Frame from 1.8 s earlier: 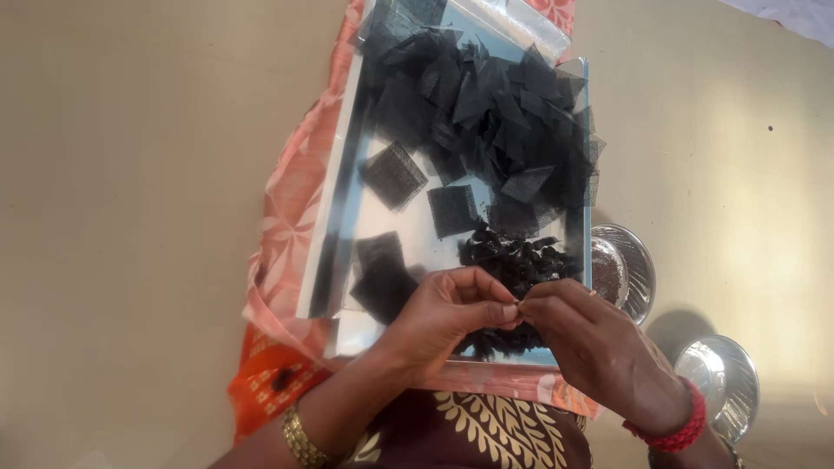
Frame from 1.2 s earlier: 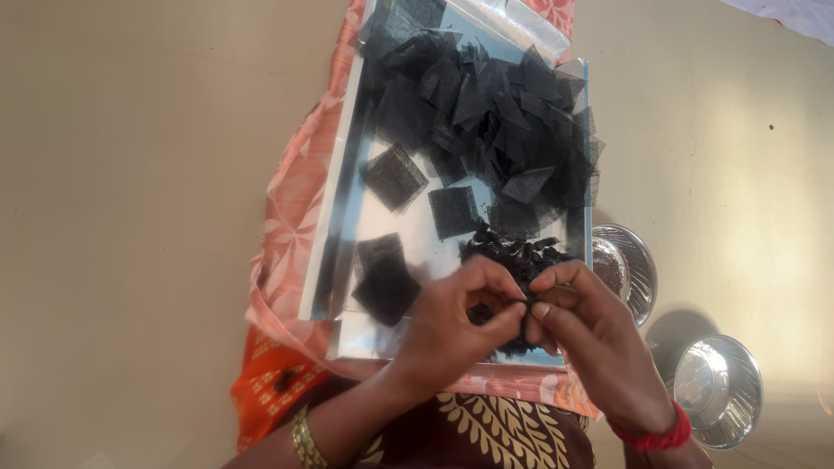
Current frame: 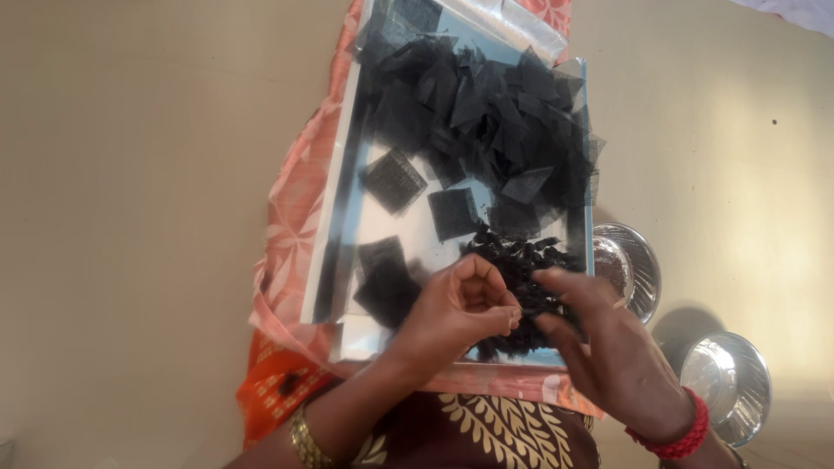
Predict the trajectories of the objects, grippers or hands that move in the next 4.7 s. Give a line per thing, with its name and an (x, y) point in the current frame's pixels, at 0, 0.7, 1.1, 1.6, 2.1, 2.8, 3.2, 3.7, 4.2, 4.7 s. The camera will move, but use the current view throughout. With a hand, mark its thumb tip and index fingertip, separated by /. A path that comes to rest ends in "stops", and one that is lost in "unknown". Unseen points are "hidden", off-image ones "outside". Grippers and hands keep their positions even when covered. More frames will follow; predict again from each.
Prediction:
twisted black mesh bundle: (520, 314) (531, 320) (497, 318) (518, 308) hidden hidden hidden hidden hidden hidden
black mesh square: hidden hidden hidden hidden (533, 118) (510, 287) (509, 302) (520, 299) (514, 298) (513, 301)
left hand: (512, 314)/(503, 292) (523, 337)/(515, 324) (509, 318)/(502, 308) (508, 323)/(507, 313) (507, 310)/(506, 284) (504, 278)/(503, 267) (497, 288)/(513, 277) (509, 293)/(522, 275) (504, 293)/(519, 279) (502, 298)/(520, 278)
right hand: (544, 323)/(550, 270) (544, 322)/(531, 293) (535, 386)/(506, 306) (529, 290)/(514, 275) (541, 118)/(547, 101) (531, 287)/(524, 269) (629, 272)/(629, 261) (581, 298)/(576, 290) (633, 284)/(629, 274) (533, 306)/(522, 290)

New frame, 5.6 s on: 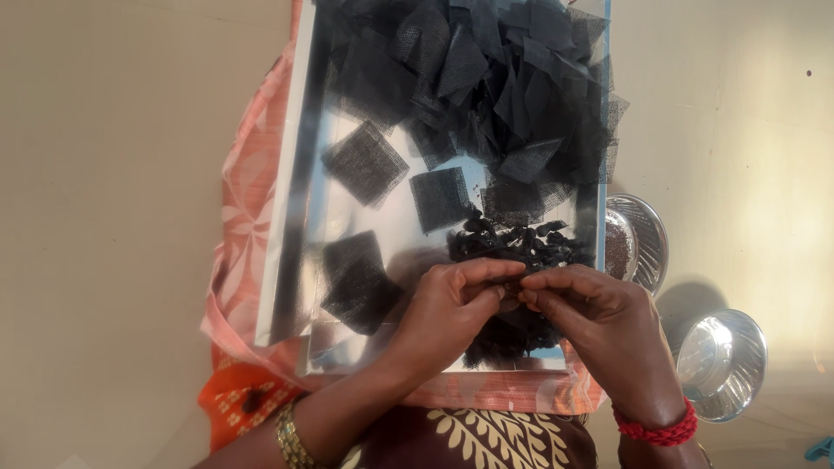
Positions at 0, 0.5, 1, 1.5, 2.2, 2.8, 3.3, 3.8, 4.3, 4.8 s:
black mesh square: (512, 293) (513, 291) (514, 291) (515, 291) (524, 301) (522, 315) (510, 287) (497, 295) (489, 295) (498, 304)
left hand: (499, 292)/(522, 268) (501, 293)/(520, 266) (500, 292)/(521, 266) (497, 290)/(517, 266) (509, 300)/(532, 276) (511, 321)/(534, 300) (503, 299)/(502, 278) (487, 288)/(498, 282) (477, 292)/(486, 289) (488, 303)/(493, 299)
right hand: (537, 299)/(529, 282) (546, 300)/(537, 276) (545, 303)/(537, 283) (654, 255)/(650, 240) (548, 299)/(534, 267) (539, 309)/(522, 289) (537, 288)/(529, 277) (517, 300)/(504, 285) (512, 340)/(509, 291) (514, 322)/(510, 311)

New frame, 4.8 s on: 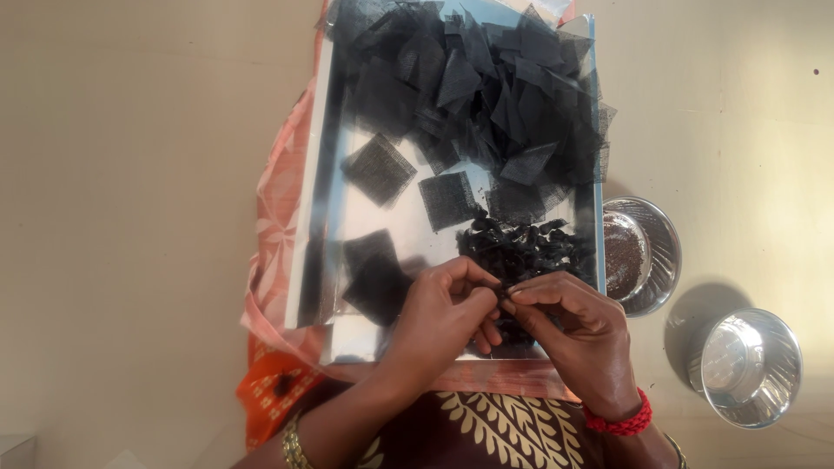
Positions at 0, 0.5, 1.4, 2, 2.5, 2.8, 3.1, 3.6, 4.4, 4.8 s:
black mesh square: (503, 296) (507, 295) (520, 292) (515, 295) (520, 299) (518, 290) (525, 287) (518, 292) (528, 294) (524, 321)
left hand: (493, 294)/(498, 292) (503, 297)/(503, 291) (509, 290)/(515, 283) (509, 297)/(508, 289) (506, 297)/(504, 287) (507, 294)/(513, 285) (516, 304)/(520, 287) (507, 295)/(514, 282) (527, 318)/(525, 302) (515, 317)/(522, 313)
right hand: (520, 312)/(515, 302) (522, 307)/(515, 290) (529, 293)/(518, 285) (532, 295)/(520, 283) (513, 331)/(498, 275) (534, 303)/(525, 292) (541, 296)/(533, 283) (530, 312)/(520, 280) (543, 289)/(535, 286) (534, 334)/(510, 282)

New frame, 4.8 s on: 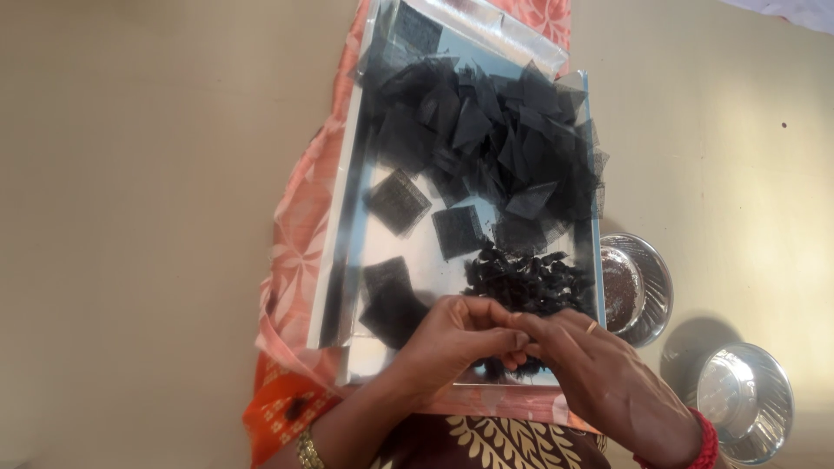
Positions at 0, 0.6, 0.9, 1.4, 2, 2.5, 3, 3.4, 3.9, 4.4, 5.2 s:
black mesh square: (526, 341) (537, 330) (511, 329) (541, 326) (539, 338) (537, 315) hidden hidden hidden hidden hidden
black mesh square: hidden hidden hidden hidden hidden hidden (523, 161) (542, 190) (508, 257) (514, 262) (483, 233)
left hand: (518, 338)/(524, 334) (530, 349)/(528, 342) (521, 339)/(523, 340) (542, 352)/(538, 344) (533, 342)/(532, 337) (529, 336)/(525, 332) (508, 328)/(507, 322) (510, 283)/(510, 292) (492, 260)/(498, 258) (480, 249)/(503, 267) (441, 233)/(475, 224)
right hand: (536, 354)/(513, 304) (542, 332)/(540, 308) (539, 364)/(516, 308) (555, 310)/(544, 293) (536, 344)/(530, 305) (542, 302)/(527, 278) (527, 168)/(533, 143) (567, 198)/(564, 191) (535, 304)/(523, 275) (555, 292)/(550, 281) (549, 276)/(543, 269)

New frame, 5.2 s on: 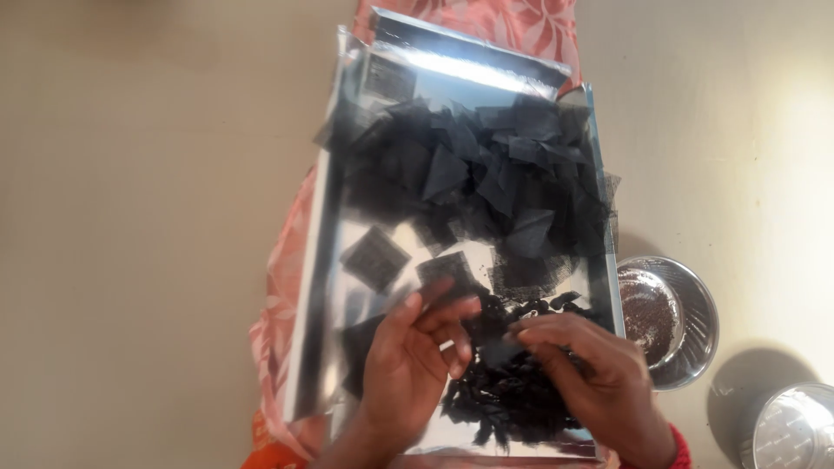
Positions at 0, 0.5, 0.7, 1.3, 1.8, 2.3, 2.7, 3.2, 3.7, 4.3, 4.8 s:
shiny metal tray: (457, 245) (457, 245) (464, 247) (440, 256) stops
black mesh square: (450, 302) (401, 305) (394, 342) stops
black mesh square: hidden hidden hidden hidden hidden (524, 227) (509, 220) (530, 245) (539, 368) (517, 355) (513, 361)
left hand: (409, 299)/(449, 285) (363, 293)/(386, 273) (365, 291)/(384, 272) (439, 298)/(460, 293) (463, 300)/(483, 299) (462, 295)/(482, 298) (468, 301)/(487, 304) (472, 287)/(483, 279) (524, 362)/(523, 357) (505, 342)/(504, 343) (506, 352)/(525, 342)
right hand: (534, 342)/(526, 336) (517, 325)/(505, 300) (593, 287)/(632, 248) (580, 292)/(600, 243) (518, 233)/(523, 191) (562, 197)/(550, 192) (500, 215)/(504, 187) (572, 252)/(553, 252) (563, 368)/(560, 372) (606, 355)/(606, 336) (619, 352)/(616, 341)

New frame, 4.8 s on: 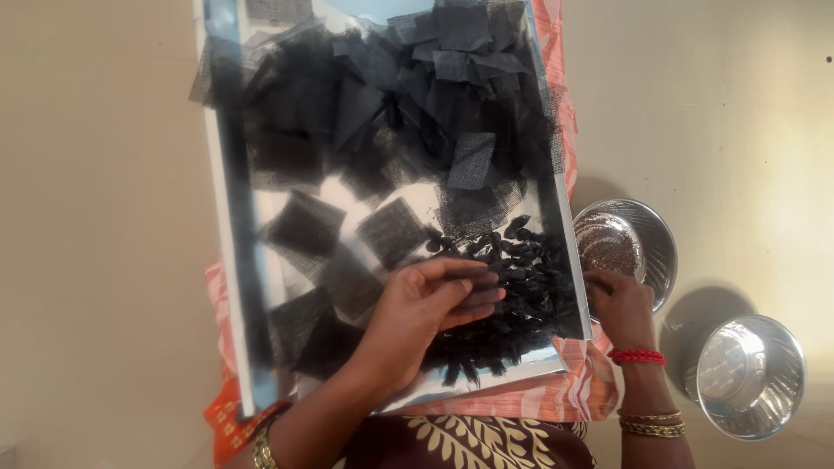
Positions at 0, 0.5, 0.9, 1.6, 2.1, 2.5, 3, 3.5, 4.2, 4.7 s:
left hand: (467, 280)/(488, 271) (461, 273)/(488, 267) stops
right hand: (589, 283)/(587, 273) (604, 283)/(600, 271) (560, 276)/(548, 261) (494, 282)/(480, 267) (498, 277)/(479, 263) (598, 236)/(588, 226) (547, 288)/(520, 259) (495, 289)/(491, 268) (481, 288)/(484, 277) (654, 257)/(659, 234)

